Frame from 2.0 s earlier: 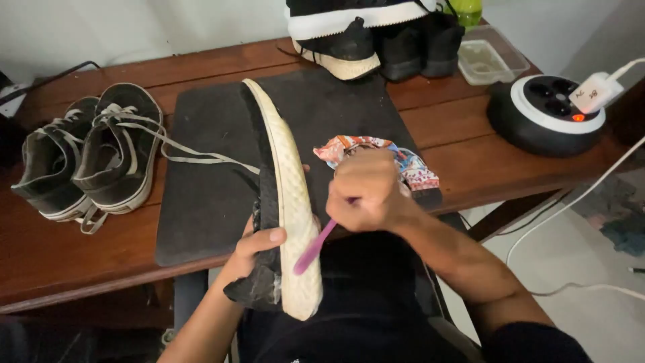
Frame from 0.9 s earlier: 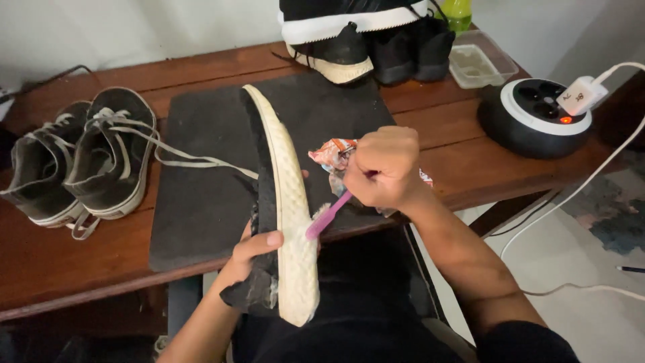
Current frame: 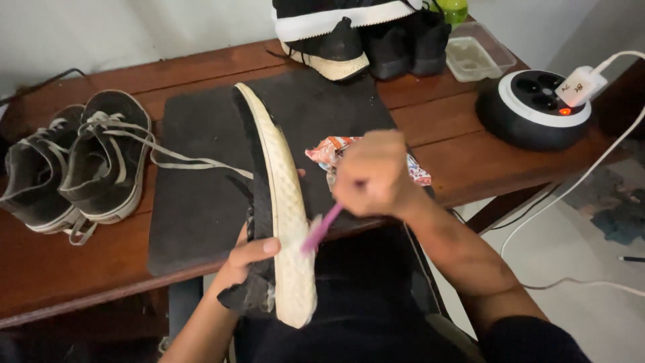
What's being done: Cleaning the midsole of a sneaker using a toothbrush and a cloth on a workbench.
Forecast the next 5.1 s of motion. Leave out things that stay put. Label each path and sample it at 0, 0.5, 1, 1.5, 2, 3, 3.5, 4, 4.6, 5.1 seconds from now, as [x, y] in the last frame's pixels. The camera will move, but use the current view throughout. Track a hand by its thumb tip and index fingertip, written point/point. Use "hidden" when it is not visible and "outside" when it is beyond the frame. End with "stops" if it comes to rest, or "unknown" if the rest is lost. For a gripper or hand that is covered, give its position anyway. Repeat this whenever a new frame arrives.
black sneaker with cream midsole: [278, 212] [276, 213] [270, 205] [267, 205] [275, 212] [286, 214] [291, 214] [294, 215] [294, 216] [288, 217]
pink toothbrush: [328, 221] [320, 279] [324, 245] [319, 264] [314, 265] [336, 213] [328, 232] [350, 194] [352, 191] [332, 228]
left hand: [278, 243]/[298, 172] [277, 240]/[297, 165] [278, 234]/[297, 162] [269, 233]/[295, 167] [274, 223]/[295, 161] [289, 243]/[311, 190] [271, 294]/[289, 244] [305, 248]/[305, 183] [296, 246]/[308, 188] [268, 300]/[284, 249]
right hand: [334, 169]/[358, 190] [312, 217]/[346, 232] [329, 185]/[359, 208] [319, 211]/[344, 229] [320, 202]/[351, 227] [360, 164]/[371, 184] [354, 178]/[376, 193] [372, 138]/[400, 167] [388, 140]/[410, 163] [360, 172]/[382, 192]

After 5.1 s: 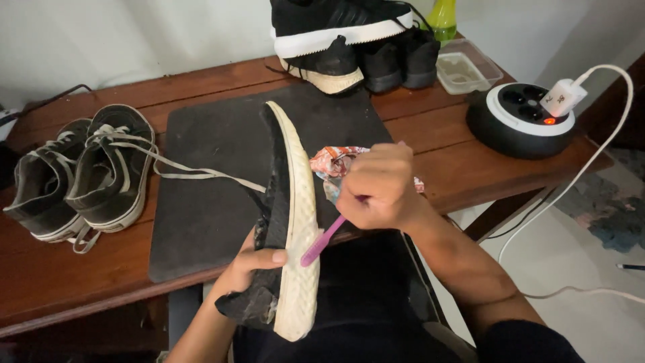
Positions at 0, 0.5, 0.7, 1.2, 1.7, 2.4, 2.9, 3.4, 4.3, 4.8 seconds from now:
black sneaker with cream midsole: [287, 224] [293, 222] [291, 220] [292, 216] [293, 217] [285, 211] [285, 220] [269, 215] [258, 210] [242, 202]
pink toothbrush: [330, 234] [341, 204] [343, 197] [338, 215] [336, 226] [346, 183] [342, 195] [320, 280] [324, 281] [320, 252]
left hand: [267, 305]/[283, 255] [301, 249]/[299, 194] [300, 248]/[291, 196] [314, 248]/[287, 190] [315, 253]/[286, 193] [310, 246]/[277, 183] [285, 247]/[286, 204] [275, 244]/[275, 198] [256, 232]/[258, 199] [256, 207]/[246, 177]
right hand: [355, 180]/[376, 198] [374, 160]/[382, 179] [381, 146]/[395, 174] [366, 170]/[375, 190] [359, 175]/[374, 194] [381, 140]/[396, 170] [370, 149]/[389, 172] [332, 224]/[349, 235] [329, 216]/[357, 239] [326, 203]/[352, 223]

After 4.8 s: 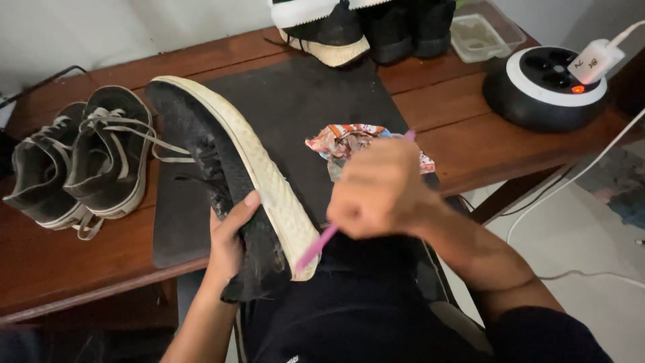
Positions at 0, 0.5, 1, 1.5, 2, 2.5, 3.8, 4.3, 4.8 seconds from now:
black sneaker with cream midsole: [242, 187] [241, 186] [258, 190] [283, 192] [279, 207] [264, 207] [284, 214] stops
pink toothbrush: [324, 240] [322, 231] [322, 246] [325, 258] [337, 209] [343, 190] [336, 227] [341, 214] [323, 251]
left hand: [256, 192]/[246, 159] [264, 194]/[248, 173] [283, 207]/[265, 175] [303, 220]/[283, 176] [281, 213]/[295, 181] [259, 231]/[293, 162] [278, 240]/[306, 182] [281, 235]/[301, 191] [286, 238]/[315, 204]
right hand: [329, 187]/[357, 209] [336, 173]/[362, 197] [324, 188]/[355, 206] [337, 196]/[360, 213] [366, 151]/[392, 170] [357, 130]/[402, 161] [350, 162]/[381, 191] [353, 147]/[389, 180] [333, 186]/[355, 210]

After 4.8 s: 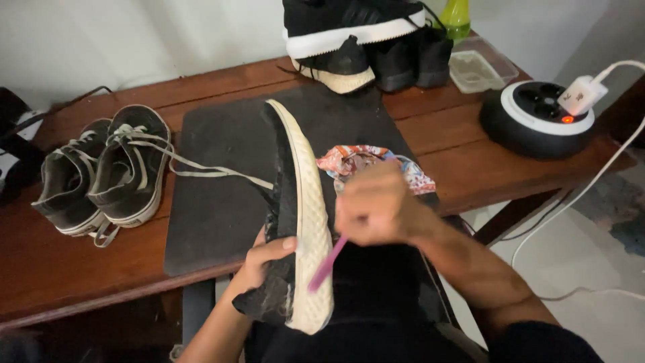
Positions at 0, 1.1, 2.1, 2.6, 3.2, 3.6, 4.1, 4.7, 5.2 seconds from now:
black sneaker with cream midsole: [297, 222] [288, 215] [292, 213] [288, 212] [284, 217] [290, 223] [290, 218] [292, 224] [288, 209]
pink toothbrush: [332, 258] [341, 232] [332, 254] [347, 215] [340, 228] [332, 260] [341, 237] [333, 247] [336, 217]
left hand: [295, 247]/[323, 216] [288, 241]/[308, 207] [297, 238]/[302, 195] [295, 237]/[296, 195] [291, 244]/[293, 201] [296, 249]/[303, 208] [298, 254]/[299, 205] [295, 259]/[311, 191] [311, 244]/[288, 189]
right hand: [343, 198]/[362, 221] [350, 181]/[364, 201] [348, 197]/[366, 216] [356, 162]/[389, 190] [363, 175]/[385, 198] [349, 196]/[376, 221] [360, 180]/[378, 207] [348, 194]/[362, 216] [361, 164]/[384, 197]

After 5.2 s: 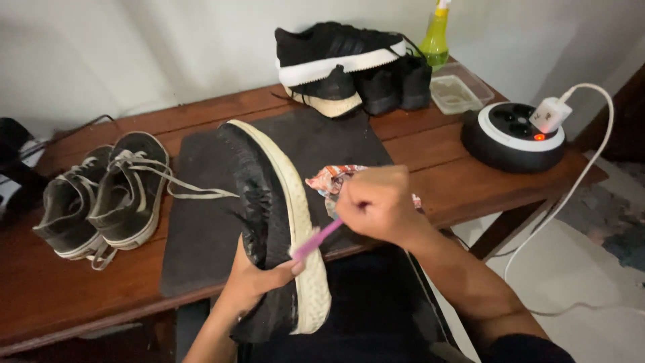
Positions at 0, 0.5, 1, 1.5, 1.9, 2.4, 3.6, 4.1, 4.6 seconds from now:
black sneaker with cream midsole: [280, 230] [277, 228] [254, 238] [264, 245] [281, 249] [280, 246] stops
pink toothbrush: [324, 235] [328, 219] [316, 259] [309, 262] [310, 255] [304, 248] [313, 221] [311, 239] [316, 222]
left hand: [302, 263]/[280, 211] [298, 260]/[285, 209] [259, 262]/[272, 195] [262, 268]/[300, 205] [265, 276]/[318, 266] [273, 269]/[310, 217] [274, 264]/[308, 212] stops
right hand: [345, 185]/[367, 214] [347, 173]/[378, 199] [325, 214]/[348, 233] [316, 210]/[348, 235] [326, 202]/[348, 232] [318, 200]/[349, 222] [337, 184]/[355, 210] [330, 195]/[355, 217] [335, 189]/[341, 212]

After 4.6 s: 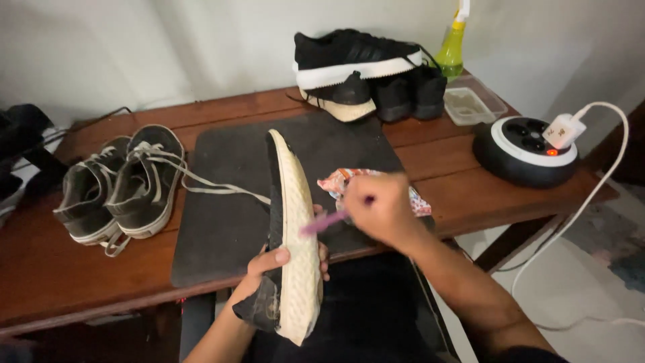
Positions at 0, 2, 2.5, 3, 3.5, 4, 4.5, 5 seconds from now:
black sneaker with cream midsole: [290, 239] hidden hidden hidden [307, 226] [305, 238] stops
pink toothbrush: [330, 220] [332, 194] [327, 219] [341, 202] [337, 215] [342, 199] [333, 223] [337, 221]
right hand: [351, 189]/[355, 212] [359, 165]/[379, 193] [358, 176]/[377, 204] [367, 169]/[388, 199] [366, 172]/[389, 202] [366, 167]/[386, 200] [355, 179]/[379, 207] [361, 175]/[383, 205]

